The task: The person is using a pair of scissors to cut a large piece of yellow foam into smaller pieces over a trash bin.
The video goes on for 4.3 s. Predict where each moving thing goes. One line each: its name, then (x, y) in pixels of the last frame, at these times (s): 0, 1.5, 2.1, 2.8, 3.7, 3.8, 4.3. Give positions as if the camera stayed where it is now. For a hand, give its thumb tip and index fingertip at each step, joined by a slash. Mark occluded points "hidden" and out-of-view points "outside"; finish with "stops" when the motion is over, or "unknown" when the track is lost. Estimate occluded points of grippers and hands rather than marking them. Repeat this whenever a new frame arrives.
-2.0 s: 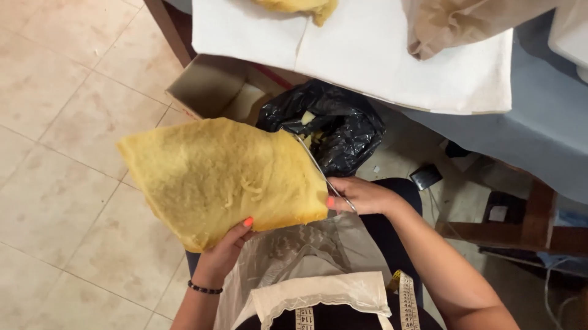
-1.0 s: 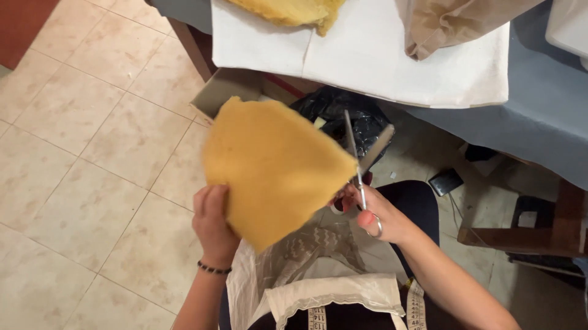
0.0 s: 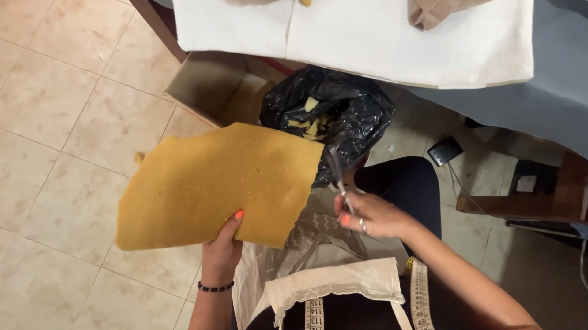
large yellow foam sheet: (221, 188) (232, 170) (229, 174) (217, 171) (212, 174) (211, 173) (221, 173)
metal scissors: (341, 186) (330, 168) (327, 175) (328, 176) (337, 182) (333, 184) (326, 164)
left hand: (241, 214)/(225, 191) (242, 196)/(233, 175) (250, 200)/(238, 179) (244, 194)/(224, 173) (244, 193)/(229, 177) (243, 193)/(232, 178) (251, 194)/(239, 179)
right hand: (344, 218)/(340, 213) (324, 200)/(337, 198) (324, 206)/(331, 199) (329, 204)/(331, 205) (344, 212)/(341, 218) (348, 211)/(341, 222) (320, 184)/(326, 192)

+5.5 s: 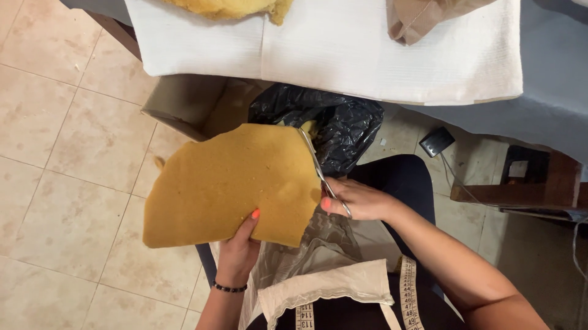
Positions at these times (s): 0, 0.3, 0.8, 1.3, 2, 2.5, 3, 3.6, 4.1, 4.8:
large yellow foam sheet: (234, 189) (235, 185) (226, 190) (231, 183) (234, 185) (240, 192) (236, 188) (246, 191) (238, 184) (234, 184)
left hand: (255, 215)/(244, 194) (255, 211)/(244, 191) (244, 218)/(236, 194) (247, 208)/(242, 189) (251, 212)/(245, 189) (253, 221)/(249, 198) (248, 216)/(247, 194) (254, 219)/(255, 200) (248, 214)/(247, 192) (252, 214)/(250, 193)
right hand: (322, 203)/(315, 191) (309, 200)/(317, 206) (328, 213)/(339, 203) (312, 199)/(321, 200) (313, 203)/(325, 202) (326, 218)/(338, 196) (326, 205)/(336, 199) (319, 204)/(332, 200) (319, 209)/(328, 200) (316, 211)/(336, 194)

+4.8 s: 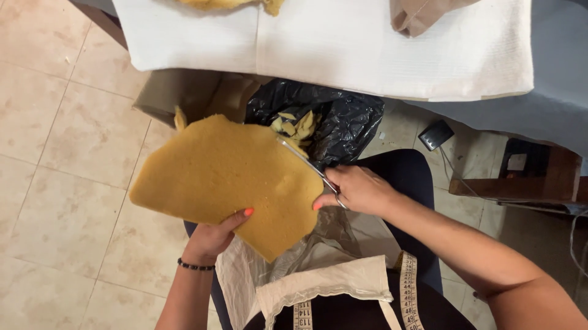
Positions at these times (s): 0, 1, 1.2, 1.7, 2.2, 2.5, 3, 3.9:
large yellow foam sheet: (231, 180) (224, 180) (215, 180) (224, 171) (225, 174) (223, 171) (221, 182) (224, 171)
metal scissors: (318, 173) (320, 172) (327, 183) (320, 169) (318, 179) (318, 182) (316, 180) (314, 166)
left hand: (250, 211)/(247, 189) (239, 208)/(234, 185) (233, 208)/(229, 186) (241, 195)/(237, 177) (245, 198)/(240, 180) (242, 195)/(238, 178) (238, 207)/(233, 188) (242, 198)/(235, 176)
right hand: (315, 207)/(335, 189) (318, 203)/(327, 199) (327, 217)/(338, 200) (314, 200)/(328, 197) (318, 213)/(328, 203) (310, 209)/(321, 208) (319, 212)/(326, 208) (315, 194)/(320, 196)

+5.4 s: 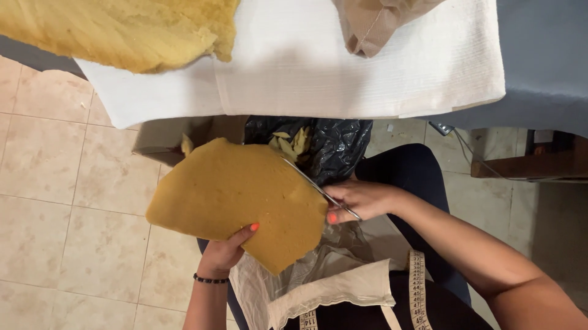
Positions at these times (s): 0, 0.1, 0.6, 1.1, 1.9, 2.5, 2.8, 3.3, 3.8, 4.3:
large yellow foam sheet: (241, 200) (243, 202) (242, 198) (212, 199) (251, 220) (204, 232) (202, 225) (196, 228) (235, 228) (221, 222)
metal scissors: (322, 191) (319, 188) (313, 187) (330, 187) (342, 181) (338, 190) (316, 200) (331, 192) (323, 192) (329, 196)
left hand: (254, 227)/(252, 208) (256, 227)/(253, 208) (254, 224)/(250, 203) (228, 229)/(224, 206) (225, 249)/(204, 242) (227, 257)/(218, 239) (224, 251)/(215, 238) (218, 251)/(213, 246) (247, 251)/(242, 235) (237, 246)/(235, 235)
right hand: (330, 223)/(329, 212) (324, 221)/(325, 206) (310, 209)/(322, 214) (332, 214)/(336, 212) (322, 211)/(323, 202) (331, 220)/(329, 208) (318, 232)/(325, 222) (333, 222)/(338, 215) (329, 232)/(341, 216) (332, 230)/(339, 213)

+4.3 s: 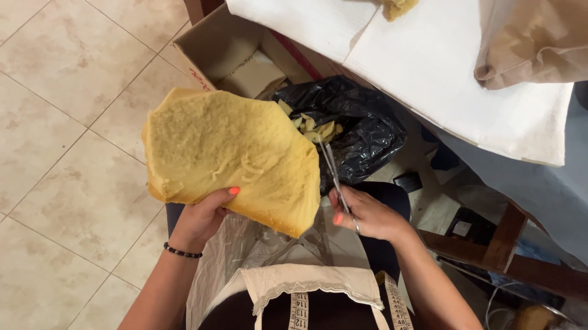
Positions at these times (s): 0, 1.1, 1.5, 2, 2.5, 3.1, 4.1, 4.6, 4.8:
large yellow foam sheet: (232, 159) (233, 155) (235, 156) (250, 166) (222, 149) (227, 150) (205, 162) (202, 158) (201, 159)
metal scissors: (337, 186) (323, 183) (327, 184) (328, 173) (340, 173) (331, 186) (322, 174) (324, 174) (330, 185)
left hand: (238, 189)/(239, 178) (244, 182)/(241, 175) (243, 186)/(241, 175) (257, 192)/(254, 183) (240, 178)/(238, 169) (245, 179)/(239, 170) (257, 185)/(240, 166) (230, 186)/(230, 166) (215, 189)/(226, 170)
right hand: (330, 215)/(334, 206) (312, 214)/(324, 214) (325, 215)/(329, 213) (322, 200)/(323, 206) (331, 203)/(335, 196) (315, 204)/(324, 203) (308, 201)/(317, 205) (314, 206)/(322, 211) (321, 216)/(330, 211)

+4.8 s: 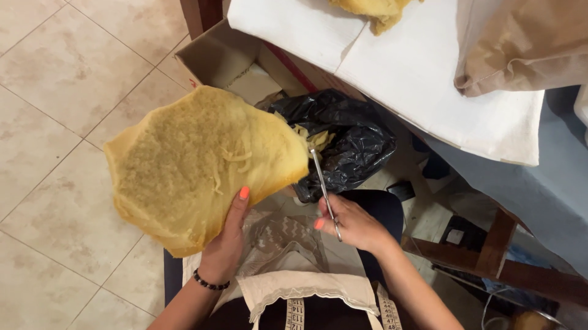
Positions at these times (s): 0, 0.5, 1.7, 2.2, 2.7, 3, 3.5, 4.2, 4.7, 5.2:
large yellow foam sheet: (198, 166) (207, 166) (200, 163) (210, 169) (218, 172) (215, 165) (226, 171) (184, 157) (204, 165) (225, 183)
metal scissors: (324, 192) (321, 184) (325, 193) (315, 191) (319, 193) (315, 191) (322, 191) (339, 178) (315, 194) (311, 185)
left hand: (212, 194)/(223, 177) (250, 188)/(238, 182) (241, 193)/(218, 166) (251, 199)/(229, 173) (245, 203)/(234, 178) (243, 198)/(241, 191) (245, 204)/(237, 206) (222, 188)/(207, 163) (250, 194)/(239, 177) (271, 201)/(243, 178)
right hand: (316, 221)/(324, 217) (307, 215)/(322, 216) (313, 227)/(324, 222) (299, 220)/(321, 219) (309, 230)/(330, 214) (301, 218)/(317, 220) (313, 227)/(330, 212) (348, 200)/(331, 214) (309, 225)/(303, 220) (300, 204)/(294, 211)

